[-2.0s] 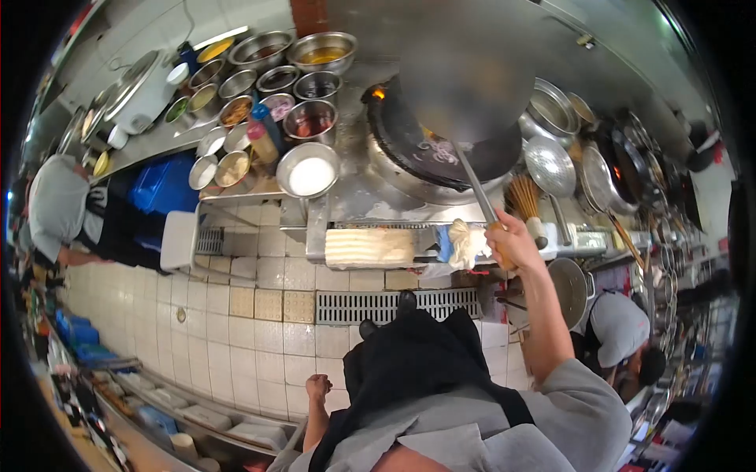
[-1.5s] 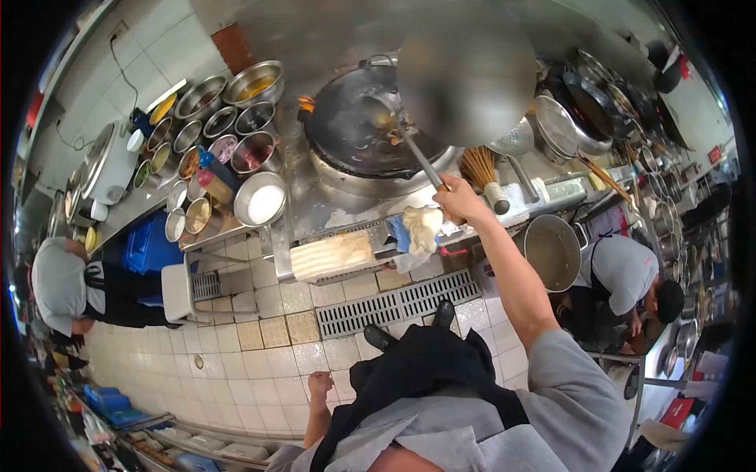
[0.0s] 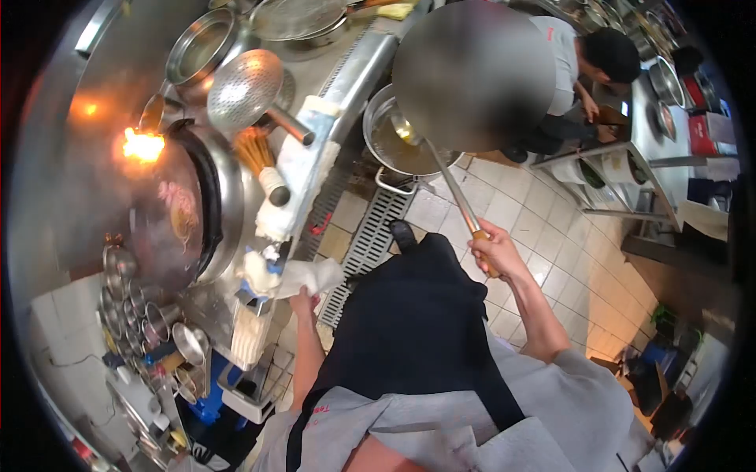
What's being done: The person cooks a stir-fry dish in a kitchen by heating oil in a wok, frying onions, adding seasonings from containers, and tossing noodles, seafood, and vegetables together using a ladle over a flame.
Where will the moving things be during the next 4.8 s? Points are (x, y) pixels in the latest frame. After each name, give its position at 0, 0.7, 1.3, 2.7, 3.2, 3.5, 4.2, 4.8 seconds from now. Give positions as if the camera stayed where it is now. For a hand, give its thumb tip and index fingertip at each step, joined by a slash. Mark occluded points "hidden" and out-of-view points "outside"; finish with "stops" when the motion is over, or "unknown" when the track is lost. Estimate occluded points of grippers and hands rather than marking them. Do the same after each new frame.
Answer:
long steel ladle with wooden handle: (446, 179) (435, 186) (410, 174) (209, 251) (359, 235) (413, 223) (424, 224) (216, 247)
large black wok: (165, 212) (165, 212) (165, 212) (169, 231) (173, 219) stops
left hand: (303, 285)/(304, 288) (304, 289)/(307, 293) (306, 288)/(309, 292) (196, 282)/(187, 278) (197, 271)/(199, 274) (197, 270)/(199, 273) (200, 266)/(203, 269) (203, 263)/(200, 262)
right hand: (471, 244)/(471, 217) (458, 217)/(452, 213) (470, 263)/(457, 236) (245, 277)/(228, 246) (382, 337)/(395, 298) (415, 262)/(417, 248) (446, 296)/(446, 274) (283, 306)/(262, 261)

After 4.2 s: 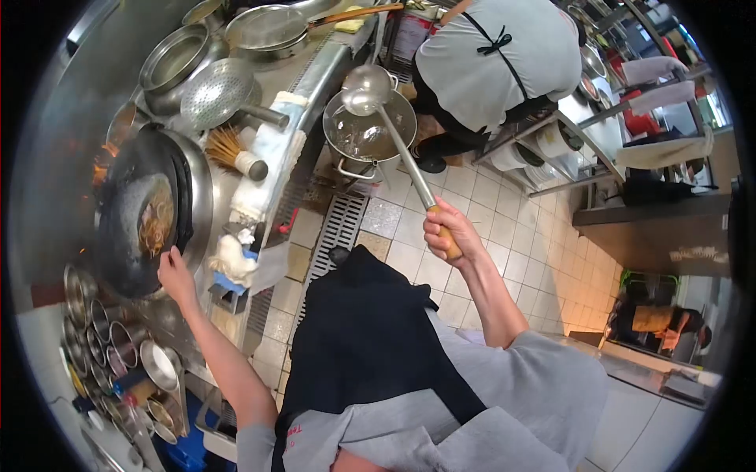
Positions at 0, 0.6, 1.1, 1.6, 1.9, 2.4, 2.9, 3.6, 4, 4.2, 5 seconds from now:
long steel ladle with wooden handle: (402, 153) (219, 164) (186, 203) (111, 325) (102, 392) (106, 403) (102, 361) (139, 335) (150, 380) (148, 397) (193, 450)
left hand: (175, 247)/(175, 255) (177, 246)/(173, 248) (236, 352)/(223, 348) (253, 413)/(255, 412) (240, 429)/(238, 427) (273, 436)/(263, 434) (300, 432)/(295, 430) (205, 461)/(203, 458) (149, 439)/(150, 433) (148, 433)/(152, 430) (155, 442)/(158, 437)
right hand: (433, 213)/(427, 199) (285, 220)/(259, 188) (273, 242)/(250, 215) (172, 354)/(152, 326) (127, 396)/(118, 384) (124, 403)/(122, 400) (138, 374)/(129, 363) (186, 370)/(173, 346) (197, 416)/(187, 395) (198, 433)/(188, 415) outside

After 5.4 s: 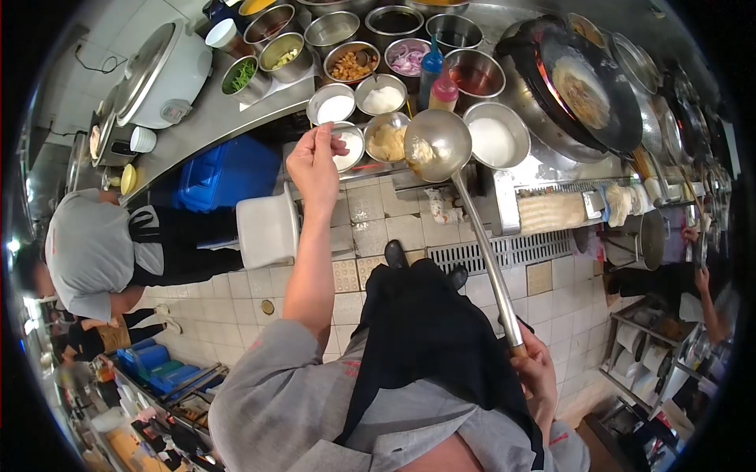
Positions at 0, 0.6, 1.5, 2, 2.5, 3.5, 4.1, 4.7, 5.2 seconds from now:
long steel ladle with wooden handle: (478, 230) (472, 219) (453, 207) (454, 210) (435, 196) (640, 145) (632, 147) (641, 141) (662, 169)
small metal seasoning spoon: (369, 127) (373, 104) (321, 130) (329, 154) (298, 133) (378, 134) (378, 134) (378, 134) hidden
squeeze bottle with pink cap: (444, 94) (444, 94) (444, 94) (444, 94) (444, 94) (444, 94) (460, 100) (594, 70) (674, 154)
left hand: (325, 126)/(336, 126) (356, 97)/(363, 105) (284, 133)/(296, 135) (302, 154)/(311, 157) (255, 147)/(266, 146) (487, 229)/(463, 206) (460, 111)/(430, 101) (532, 81)/(501, 64) (612, 145)/(615, 124)
right hand: (512, 364)/(512, 320) (508, 358)/(509, 314) (504, 338)/(498, 295) (501, 340)/(497, 296) (500, 331)/(489, 288) (641, 169)/(642, 177) (637, 182)/(634, 173) (648, 193)/(645, 173) (670, 221)/(663, 199)

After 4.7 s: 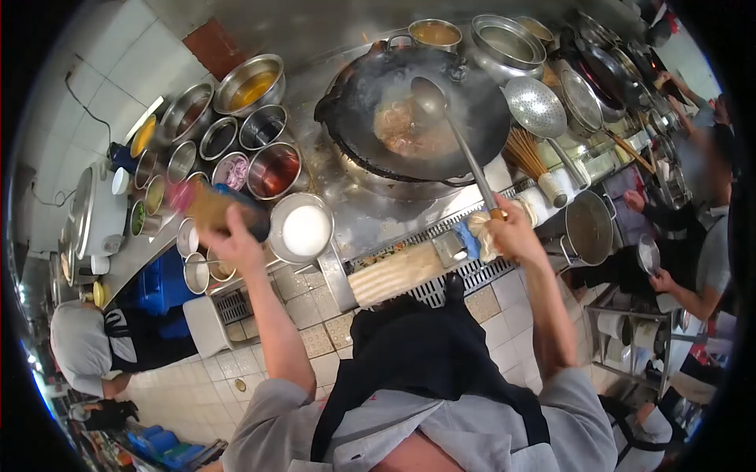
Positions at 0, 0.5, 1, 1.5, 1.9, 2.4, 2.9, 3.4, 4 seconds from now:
long steel ladle with wooden handle: (467, 156) (490, 173) (480, 149) (476, 165) (483, 162) (485, 165) (476, 171) (471, 172) (477, 168)
squeeze bottle with pink cap: (206, 206) (469, 173) (499, 186) (462, 200) (330, 233) (210, 254) (385, 232) stops
dark squeeze bottle with blue cap: (242, 203) (242, 203) (242, 203) (242, 203) (242, 203) (242, 203) (228, 200) (231, 182) (371, 146)
left hand: (233, 208)/(209, 208) (398, 196)/(396, 165) (398, 206)/(394, 176) (382, 214)/(373, 188) (340, 231)/(312, 215) (241, 230)/(226, 233) (250, 189)/(230, 211) (247, 171)/(222, 185) (364, 153)/(368, 136)
right hand: (491, 224)/(491, 194) (558, 235)/(545, 208) (537, 221)/(529, 194) (528, 240)/(523, 209) (515, 254)/(514, 223) (509, 254)/(505, 228) (515, 257)/(518, 222) (513, 258)/(519, 226) (512, 257)/(512, 227)

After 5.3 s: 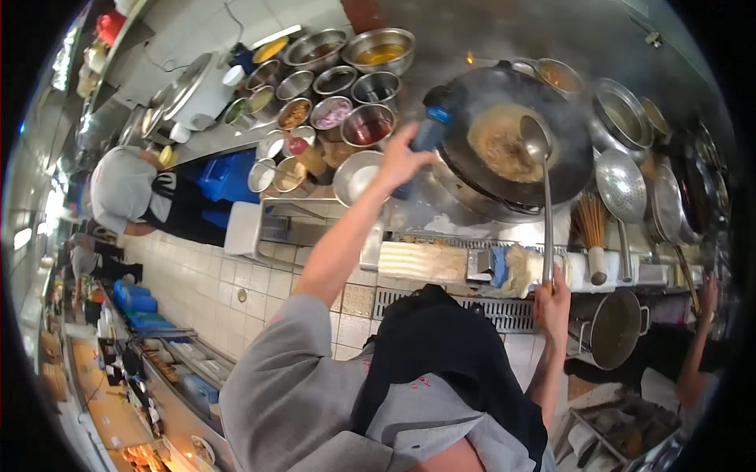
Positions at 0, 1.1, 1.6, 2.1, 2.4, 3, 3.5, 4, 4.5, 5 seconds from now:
long steel ladle with wooden handle: (547, 201) (618, 246) (613, 255) stops
dark squeeze bottle with blue cap: (423, 144) (315, 131) (325, 144) stops
left hand: (434, 158)/(422, 126) (335, 131)/(328, 138) (543, 320)/(527, 322) (544, 301)/(540, 299) (544, 301)/(539, 300) (537, 291)/(532, 290) (524, 317)/(528, 305) (405, 328)/(408, 312) (366, 317)/(371, 305) (354, 305)/(362, 296)
right hand: (537, 288)/(549, 261) (608, 299)/(620, 284) (535, 395)/(539, 396) (454, 457)/(450, 456) (426, 447)/(425, 447) (390, 428)/(389, 430) (386, 412)/(386, 413) (393, 436)/(398, 436) (318, 428)/(322, 411) (275, 376)/(289, 374)

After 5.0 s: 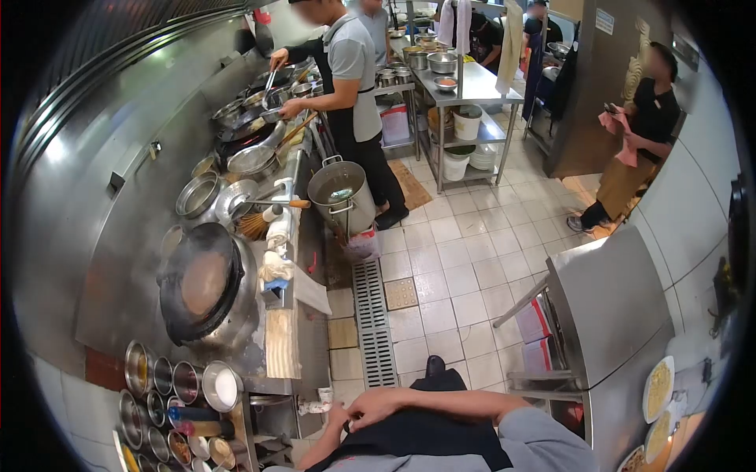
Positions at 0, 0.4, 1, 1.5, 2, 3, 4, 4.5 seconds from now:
left hand: (352, 409)/(344, 405) (347, 432)/(340, 429) (339, 426)/(334, 414) (352, 449)/(346, 443) (384, 451)/(376, 440) outside/(375, 465) (362, 444)/(359, 442) (361, 418)/(358, 420)
right hand: (353, 432)/(360, 424) (332, 462)/(332, 460) outside outside outside outside outside (459, 465)/(455, 465)

